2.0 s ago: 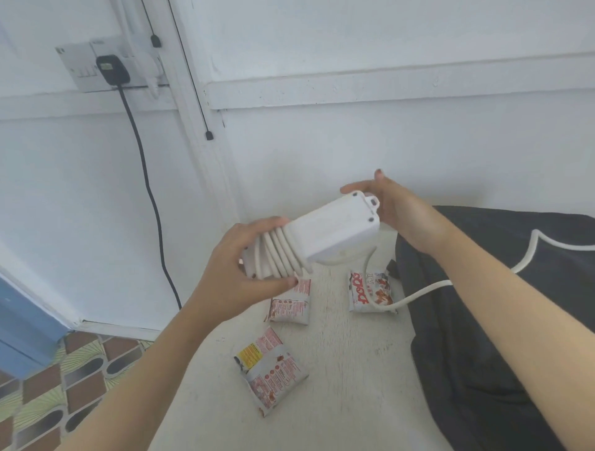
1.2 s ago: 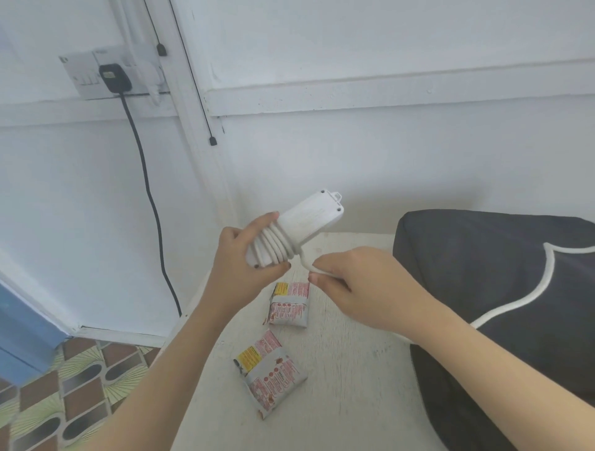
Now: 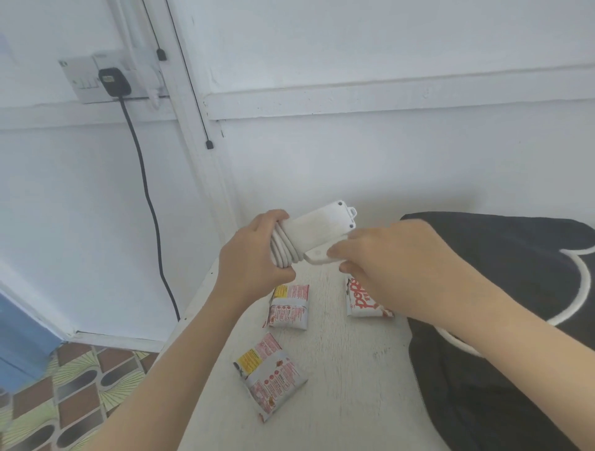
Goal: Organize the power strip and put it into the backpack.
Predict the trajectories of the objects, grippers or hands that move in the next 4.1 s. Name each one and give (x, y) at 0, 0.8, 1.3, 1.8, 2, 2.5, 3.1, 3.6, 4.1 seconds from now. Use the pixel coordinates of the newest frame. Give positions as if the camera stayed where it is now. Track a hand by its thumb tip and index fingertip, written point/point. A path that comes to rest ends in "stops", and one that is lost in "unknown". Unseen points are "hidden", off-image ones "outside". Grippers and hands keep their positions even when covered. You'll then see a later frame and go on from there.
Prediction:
white power strip with cord: (305, 235) (343, 235) (330, 221) (327, 234) (324, 228) (303, 223) (336, 230) (473, 282) (561, 288)
left hand: (290, 270)/(289, 216) (338, 294)/(327, 218) (340, 271)/(307, 206) (333, 260)/(307, 225) (343, 276)/(308, 227) (321, 263)/(285, 231) (342, 263)/(317, 226) (443, 316)/(441, 233) (564, 342)/(532, 262)
right hand: (330, 253)/(319, 251) (355, 230)/(346, 239) (342, 240)/(324, 238) (328, 262)/(326, 246) (325, 263)/(327, 246) (335, 279)/(334, 273) (435, 287)/(443, 303) (469, 222)/(475, 231) (550, 219)/(542, 229)

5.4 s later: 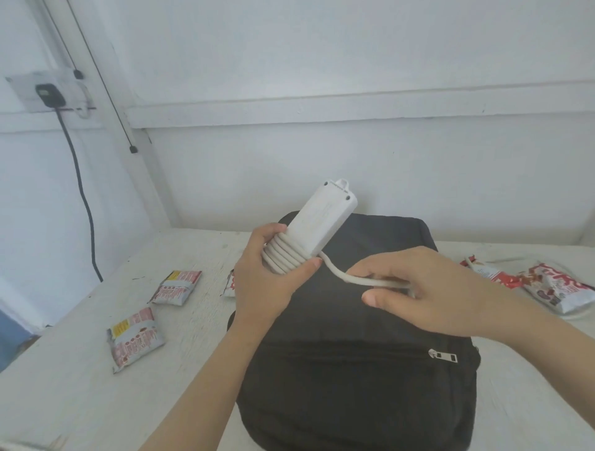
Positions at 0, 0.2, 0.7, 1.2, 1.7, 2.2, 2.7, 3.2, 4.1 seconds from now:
white power strip with cord: (302, 234) (321, 243) (341, 273) (385, 276) (284, 216) (316, 232) (312, 238) (288, 229) (348, 256)
left hand: (322, 259)/(286, 224) (336, 273)/(299, 209) (369, 295)/(342, 223) (377, 312)/(365, 238) (309, 242)/(272, 211) (334, 259)/(302, 224) (321, 251)/(294, 230) (301, 235)/(266, 217) (358, 280)/(322, 211)
right hand: (356, 291)/(348, 289) (366, 305)/(359, 299) (339, 269)/(357, 285) (358, 242)/(391, 220) (362, 231)/(351, 249) (352, 264)/(380, 278) (348, 302)/(336, 295) (367, 267)/(368, 268) (324, 203)/(335, 201)

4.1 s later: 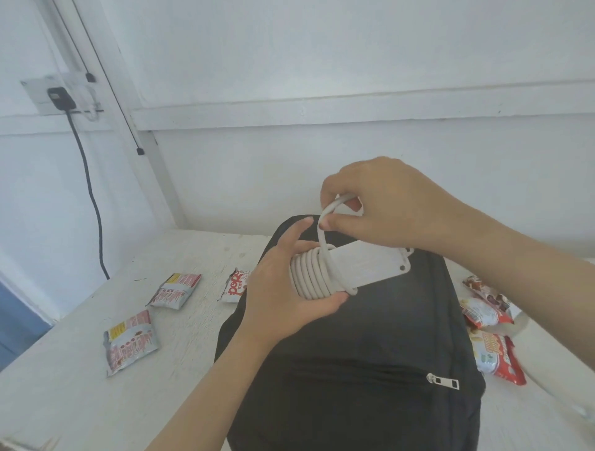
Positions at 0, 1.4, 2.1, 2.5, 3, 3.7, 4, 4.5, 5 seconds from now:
white power strip with cord: (339, 270) (294, 228) (292, 215) (332, 222) (378, 255) (359, 239) (310, 225) (289, 209) (326, 217)
left hand: (351, 295)/(314, 220) (314, 236)/(278, 214) (309, 218)/(278, 202) (355, 245)/(303, 182) (387, 285)/(365, 220) (369, 267)/(344, 217) (333, 233)/(301, 210) (310, 210)/(281, 195) (348, 232)/(316, 194)
right hand: (314, 213)/(326, 211) (354, 267)/(357, 275) (373, 259)/(388, 268) (363, 243)/(383, 251) (371, 215)/(397, 189) (369, 245)/(398, 266) (373, 254)/(355, 251) (373, 249)/(378, 255) (394, 255)/(413, 271)

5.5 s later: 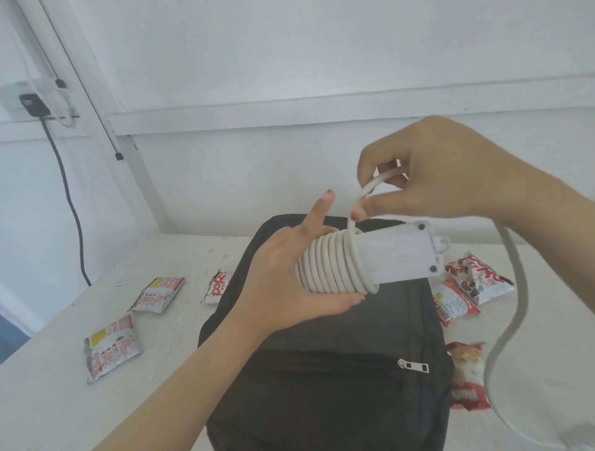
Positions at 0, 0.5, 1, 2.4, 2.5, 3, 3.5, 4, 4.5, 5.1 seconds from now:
white power strip with cord: (358, 260) (340, 223) (320, 218) (271, 219) (272, 218) (318, 220) (371, 261) (372, 231) (287, 186) (298, 220)
left hand: (361, 295)/(328, 187) (349, 261)/(321, 197) (337, 241)/(294, 189) (290, 240)/(252, 192) (291, 236)/(255, 191) (329, 247)/(294, 187) (361, 290)/(363, 226) (373, 280)/(350, 206) (307, 218)/(266, 155) (315, 241)/(286, 193)
right hand: (344, 211)/(367, 193) (371, 214)/(391, 234) (347, 219)/(330, 218) (368, 252)/(395, 274) (377, 240)/(409, 265) (408, 285)/(411, 271) (365, 191)/(376, 187) (388, 193)/(389, 204) (365, 254)/(379, 262) (391, 303)/(374, 286)

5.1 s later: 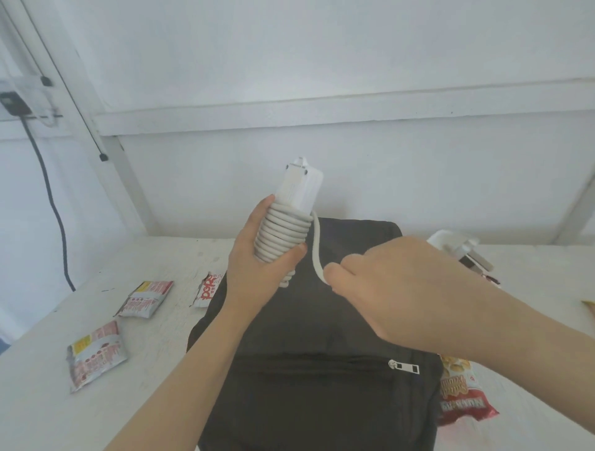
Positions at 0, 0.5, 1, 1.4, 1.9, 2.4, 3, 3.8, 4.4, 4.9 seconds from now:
white power strip with cord: (288, 221) (314, 262) (339, 274) (340, 268) (336, 262) (372, 259) (328, 233) (347, 228) (354, 254) (359, 279)
left hand: (306, 243)/(276, 194) (323, 293)/(301, 213) (334, 306)/(326, 236) (338, 304)/(326, 215) (333, 298)/(330, 227) (362, 308)/(357, 226) (344, 272)/(307, 197) (370, 255)/(334, 202) (370, 317)/(305, 215) (346, 361)/(301, 250)
right hand: (382, 304)/(364, 287) (366, 243)/(356, 251) (333, 216)/(336, 228) (338, 202)/(340, 210) (348, 195)/(342, 202) (352, 203)/(358, 213) (370, 191)/(368, 236) (348, 233)/(357, 225) (333, 267)/(411, 186) (367, 280)/(397, 222)

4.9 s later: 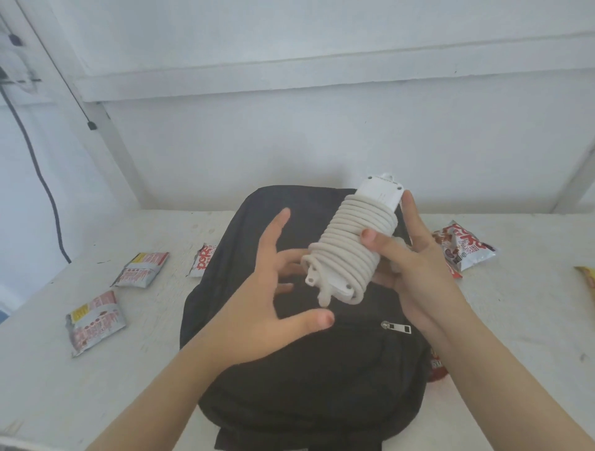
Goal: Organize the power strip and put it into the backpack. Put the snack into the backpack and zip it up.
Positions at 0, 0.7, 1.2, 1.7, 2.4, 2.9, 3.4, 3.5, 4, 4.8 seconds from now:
white power strip with cord: (353, 242) (403, 287) (388, 346) (224, 401) (263, 301) (270, 359) hidden hidden hidden hidden
black backpack: (307, 312) (298, 306) (296, 303) (285, 309) (280, 301) (283, 301) (291, 300) stops
red and yellow snack packet: (437, 366) (437, 366) (437, 366) (437, 366) (437, 366) (437, 366) (437, 366) (437, 366) (452, 340) (532, 341)
small red and white snack packet: (437, 266) (437, 266) (437, 266) (437, 266) (437, 266) (437, 266) (437, 266) (437, 266) (437, 266) (461, 269)
left hand: (339, 320)/(294, 212) (257, 330)/(272, 261) (253, 352)/(285, 292) (259, 246)/(287, 196) (248, 262)/(271, 208) (255, 261)/(293, 262) (251, 387)/(288, 371) (261, 358)/(289, 344) (430, 257)/(437, 228) (457, 271)/(456, 246)
right hand: (361, 242)/(393, 185) (421, 281)/(452, 241) (419, 353)/(452, 287) (235, 382)/(258, 327) (266, 285)/(322, 305) (348, 352)/(332, 348) (334, 368)/(373, 329) (334, 375)/(373, 333) (442, 342)/(465, 312) (537, 345)/(553, 316)

